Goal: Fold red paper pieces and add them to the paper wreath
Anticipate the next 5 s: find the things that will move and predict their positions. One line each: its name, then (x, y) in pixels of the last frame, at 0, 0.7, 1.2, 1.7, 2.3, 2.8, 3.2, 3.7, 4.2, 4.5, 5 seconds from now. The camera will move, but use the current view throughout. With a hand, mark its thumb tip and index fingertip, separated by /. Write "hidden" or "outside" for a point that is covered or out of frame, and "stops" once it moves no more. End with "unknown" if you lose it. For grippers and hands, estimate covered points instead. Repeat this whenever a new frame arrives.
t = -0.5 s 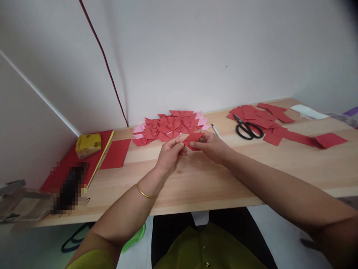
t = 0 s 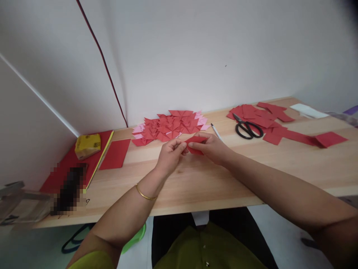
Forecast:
folded red paper piece: (194, 143) (192, 151) (192, 151) (194, 145) (194, 143) (194, 141) (193, 141) (194, 140) (194, 140) (195, 144) (189, 138)
left hand: (187, 144)/(187, 148) (184, 146)/(182, 150) (184, 144)/(183, 149) (187, 143)/(184, 149) (187, 144)/(186, 149) (190, 148)/(188, 149) (187, 147)/(186, 151) (191, 148)/(188, 152) (192, 151)/(189, 153) (192, 153)/(192, 153) (188, 145)/(185, 146)
right hand: (189, 145)/(192, 146) (190, 148)/(188, 146) (191, 148)/(189, 147) (190, 143)/(188, 147) (190, 145)/(189, 147) (192, 147)/(189, 148) (190, 147)/(189, 147) (192, 147)/(190, 147) (192, 147)/(193, 151) (193, 147)/(195, 153) (195, 136)/(189, 143)

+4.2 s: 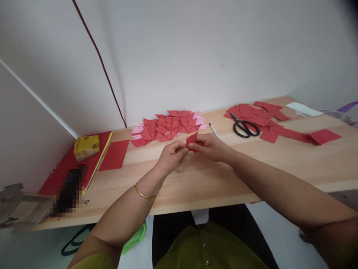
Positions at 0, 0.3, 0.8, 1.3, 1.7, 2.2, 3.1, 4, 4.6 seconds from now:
left hand: (190, 150)/(187, 153) (190, 152)/(191, 153) (186, 144)/(183, 146) (188, 146)/(186, 144) (190, 145)/(189, 143) (192, 147)/(190, 149) (188, 145)/(189, 148) (184, 142)/(175, 135) (190, 147)/(189, 147)
right hand: (190, 146)/(191, 150) (191, 146)/(193, 152) (193, 136)/(188, 143) (189, 145)/(188, 146) (191, 145)/(189, 146) (187, 146)/(190, 151) (191, 139)/(193, 143) (192, 134)/(190, 140) (189, 145)/(189, 147)

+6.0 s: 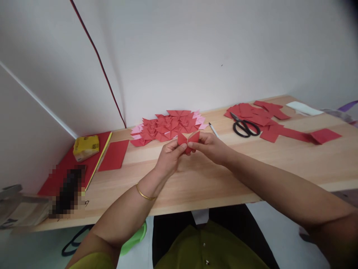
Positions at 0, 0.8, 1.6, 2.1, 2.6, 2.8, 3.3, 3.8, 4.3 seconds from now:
left hand: (187, 144)/(190, 147) (191, 148)/(193, 151) (187, 144)/(188, 143) (186, 143)/(186, 144) (190, 146)/(190, 146) (191, 148)/(191, 150) (191, 151)/(190, 147) (182, 144)/(179, 139) (185, 146)/(183, 144)
right hand: (189, 145)/(189, 150) (188, 145)/(195, 151) (188, 144)/(189, 146) (188, 144)/(188, 149) (189, 145)/(188, 145) (188, 145)/(189, 148) (192, 142)/(192, 143) (194, 138)/(193, 120) (193, 146)/(189, 147)

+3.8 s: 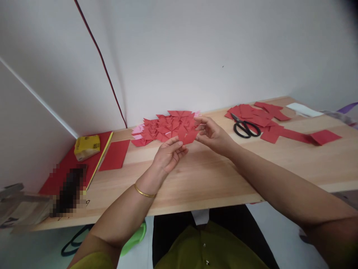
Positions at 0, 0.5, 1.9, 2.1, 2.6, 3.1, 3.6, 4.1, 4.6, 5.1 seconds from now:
folded red paper piece: (187, 136) (184, 139) (186, 140) (186, 139) (189, 141) (188, 143) (187, 142) (190, 137) (193, 142) (194, 143)
left hand: (183, 144)/(180, 139) (186, 146)/(184, 144) (192, 148)/(189, 148) (192, 148)/(189, 147) (192, 149)/(189, 149) (190, 150)/(189, 147) (191, 150)/(189, 152) (189, 147)/(188, 149) (188, 149)/(183, 153) (189, 150)/(186, 152)
right hand: (195, 138)/(194, 121) (194, 146)/(190, 147) (193, 146)/(195, 145) (193, 146)/(195, 144) (192, 146)/(196, 140) (198, 141)/(194, 140) (191, 149)/(190, 145) (193, 144)/(192, 142) (191, 150)/(189, 147) (190, 148)/(188, 144)

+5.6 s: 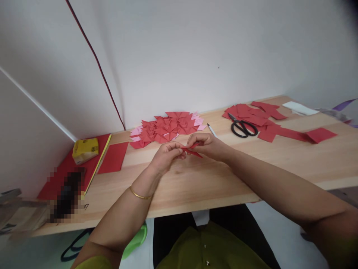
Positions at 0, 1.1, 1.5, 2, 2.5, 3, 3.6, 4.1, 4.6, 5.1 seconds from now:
folded red paper piece: (191, 150) (191, 144) (192, 146) (184, 136) (185, 137) (184, 130) (180, 132) (178, 132) (180, 131) (182, 133)
left hand: (185, 149)/(185, 150) (186, 148)/(186, 151) (187, 148)/(187, 151) (184, 144)/(184, 146) (187, 145)/(185, 151) (186, 135)/(186, 139) (182, 134)/(177, 135) (182, 135)/(178, 138) (182, 135)/(179, 137) (185, 137)/(179, 141)
right hand: (188, 148)/(190, 150) (189, 145)/(188, 148) (196, 130)/(190, 148) (185, 142)/(186, 144) (182, 144)/(189, 146) (184, 129)/(191, 136) (179, 136)/(186, 138) (179, 140)/(184, 141) (181, 137)/(184, 134) (187, 126)/(186, 138)

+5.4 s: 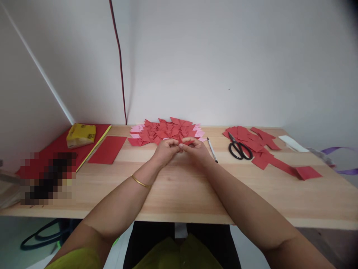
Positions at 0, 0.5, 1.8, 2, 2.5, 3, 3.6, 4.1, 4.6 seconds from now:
left hand: (185, 146)/(181, 149) (184, 148)/(183, 152) (186, 145)/(184, 147) (186, 145)/(185, 149) (186, 145)/(185, 149) (185, 145)/(182, 150) (183, 145)/(181, 149) (186, 147)/(185, 152) (185, 144)/(186, 143)
right hand: (181, 146)/(182, 142) (184, 142)/(188, 148) (184, 143)/(185, 143) (185, 141)/(187, 143) (183, 143)/(185, 145) (182, 145)/(184, 145) (182, 144)/(184, 145) (186, 140)/(188, 145) (188, 138)/(193, 145)

